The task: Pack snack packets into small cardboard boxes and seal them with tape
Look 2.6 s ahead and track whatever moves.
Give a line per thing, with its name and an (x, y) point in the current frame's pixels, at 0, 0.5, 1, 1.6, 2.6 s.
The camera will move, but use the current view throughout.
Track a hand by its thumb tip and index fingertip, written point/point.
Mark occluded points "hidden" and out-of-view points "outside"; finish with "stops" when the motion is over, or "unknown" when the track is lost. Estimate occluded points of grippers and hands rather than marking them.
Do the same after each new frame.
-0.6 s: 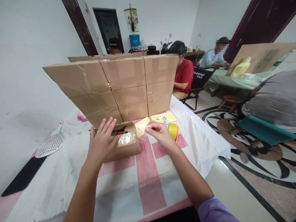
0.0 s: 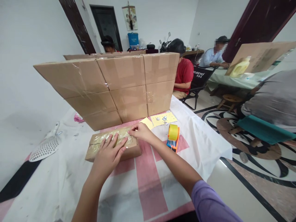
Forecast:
small taped cardboard box: (113, 146) (113, 147) (114, 146) (115, 146) (124, 151)
strip of clear tape: (129, 133) (130, 124) (128, 134) hidden hidden
left hand: (123, 148)/(126, 138) (123, 149)/(122, 136) (123, 149)/(126, 139) (121, 151)/(126, 141) (150, 171)/(155, 152)
right hand: (128, 133)/(131, 135) (130, 125)/(133, 130) (127, 132)/(130, 134) (132, 163)/(129, 126) (141, 181)/(151, 137)

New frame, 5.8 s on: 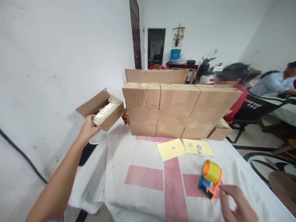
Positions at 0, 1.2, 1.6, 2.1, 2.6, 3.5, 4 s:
small taped cardboard box: (104, 112) (141, 162) (146, 163) (154, 164) (155, 162) (157, 163) (153, 163)
left hand: (102, 126)/(95, 117) (120, 175)/(128, 173) (123, 176)/(134, 166) (136, 187)/(145, 164) (133, 177)/(143, 158) (143, 165)/(141, 160) (131, 158)/(134, 149)
right hand: (221, 193)/(220, 192) (154, 162)/(149, 157) (171, 164)/(168, 161) (178, 171)/(175, 167) (181, 173)/(178, 169) (182, 175)/(180, 172) (179, 171)/(177, 164)

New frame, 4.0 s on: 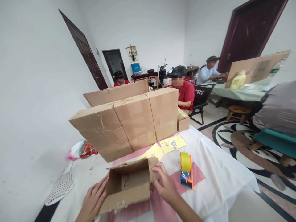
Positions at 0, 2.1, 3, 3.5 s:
small taped cardboard box: (129, 184) hidden (136, 159) hidden
light blue and pink packet: (77, 150) (57, 183) (119, 177) (117, 177)
left hand: (105, 192)/(108, 179) (50, 192)/(46, 179) (113, 186)/(117, 160) (112, 185)/(113, 162)

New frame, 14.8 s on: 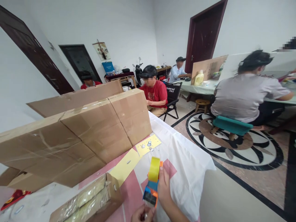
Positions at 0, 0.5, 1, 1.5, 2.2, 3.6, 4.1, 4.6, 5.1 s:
orange and blue tape dispenser with yellow roll: hidden (156, 185) (171, 183) (165, 169) (162, 166) stops
small taped cardboard box: (90, 202) (90, 202) (90, 202) (90, 202) (90, 202) (91, 206) (86, 211) (93, 204) (90, 206)
strip of clear tape: hidden hidden hidden (135, 203) (130, 221) outside outside outside hidden

